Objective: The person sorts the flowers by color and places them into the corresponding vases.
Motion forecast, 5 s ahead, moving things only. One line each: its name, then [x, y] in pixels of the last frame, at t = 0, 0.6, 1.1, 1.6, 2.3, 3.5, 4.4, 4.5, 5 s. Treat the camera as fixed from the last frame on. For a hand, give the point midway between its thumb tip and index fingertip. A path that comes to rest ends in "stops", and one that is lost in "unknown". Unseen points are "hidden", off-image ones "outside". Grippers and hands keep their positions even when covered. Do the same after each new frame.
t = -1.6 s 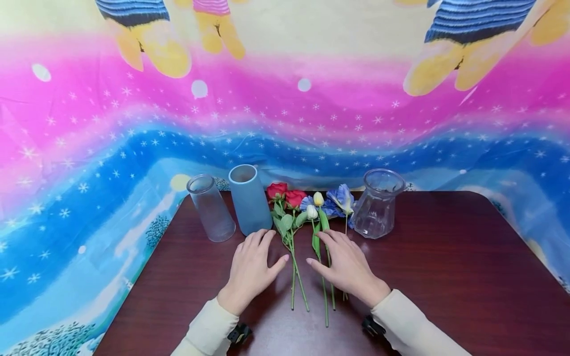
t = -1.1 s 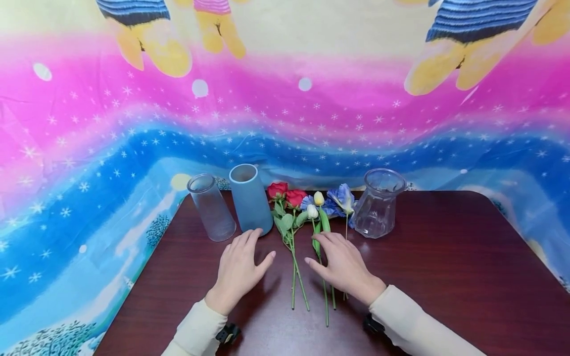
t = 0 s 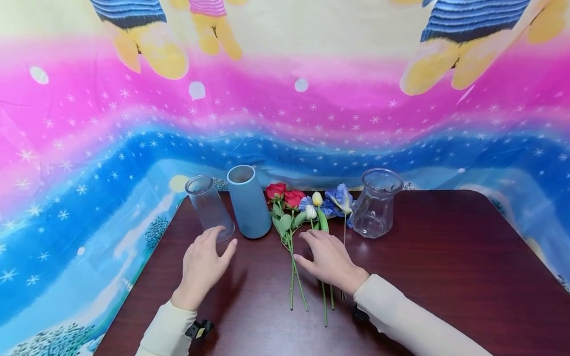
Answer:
tall clear glass vase: [210, 209] [210, 209] [210, 209] [210, 209] [210, 209] [210, 211] [220, 225] [224, 227] [242, 235]
left hand: [232, 236] [210, 225] [197, 210] [189, 194] [191, 193] [188, 199] [196, 210] [199, 212] [217, 221]

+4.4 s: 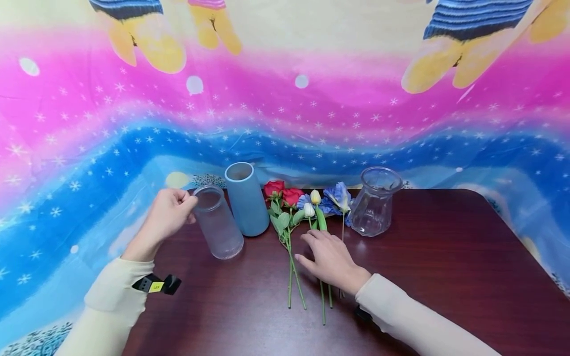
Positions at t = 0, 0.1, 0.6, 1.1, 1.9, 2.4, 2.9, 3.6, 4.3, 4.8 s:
tall clear glass vase: [218, 223] [222, 225] [240, 233] [253, 238] stops
left hand: [193, 208] [197, 210] [215, 219] [231, 223] [237, 221] stops
right hand: [301, 248] [302, 248] [306, 250] [309, 250] [312, 249] [305, 246] [296, 255] [294, 261] [298, 258] [303, 255]

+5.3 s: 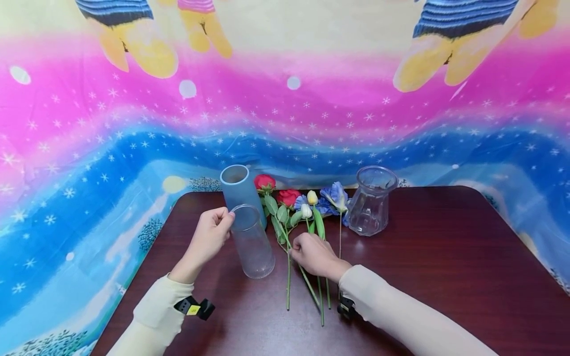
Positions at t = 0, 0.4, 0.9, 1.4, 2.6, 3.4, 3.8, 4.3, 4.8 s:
red rose: [283, 231] [283, 228] [282, 219] [279, 202] [272, 152] [256, 122] [253, 131] [244, 149] [245, 167]
right hand: [300, 253] [299, 254] [300, 250] [296, 242] [273, 200] [251, 172] [247, 173] [247, 191] [246, 203]

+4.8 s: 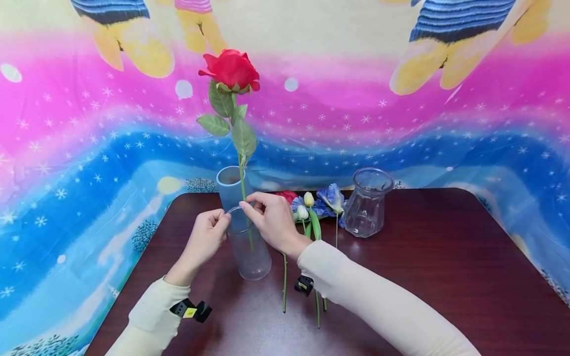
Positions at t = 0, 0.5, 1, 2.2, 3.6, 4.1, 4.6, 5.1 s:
red rose: [241, 168] [238, 178] [238, 184] [239, 205] stops
right hand: [243, 204] [241, 214] [242, 216] [254, 212] [287, 236] [291, 247] [289, 256] [288, 259]

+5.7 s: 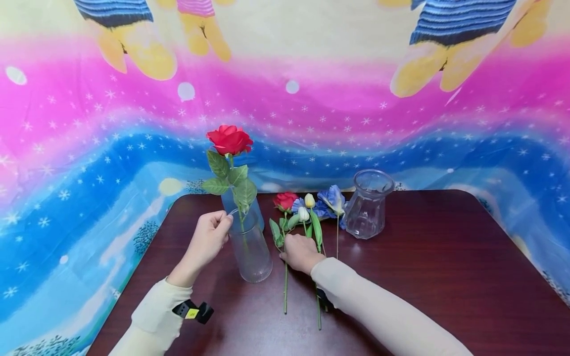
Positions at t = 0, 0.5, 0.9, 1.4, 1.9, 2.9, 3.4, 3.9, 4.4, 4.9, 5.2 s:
red rose: [285, 244] [285, 244] [287, 244] [293, 243] [293, 240] [286, 231] [284, 222] [287, 214] [289, 200] [290, 184] [287, 176]
right hand: [287, 257] [290, 256] [292, 256] [299, 252] [301, 247] [295, 244] [292, 240] [292, 232] [295, 222] [292, 213] [288, 208]

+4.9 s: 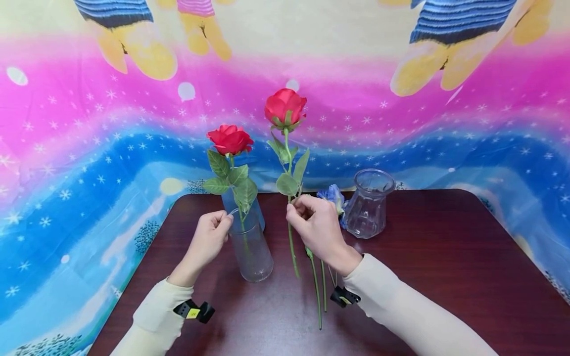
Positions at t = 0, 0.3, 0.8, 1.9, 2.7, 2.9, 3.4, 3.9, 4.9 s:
red rose: [289, 184] [287, 175] [276, 151] [252, 176] [251, 192] [252, 195] [253, 214] stops
right hand: [292, 213] [288, 208] [272, 191] [249, 199] [249, 220] [250, 221] [257, 226] [271, 232] [292, 238]

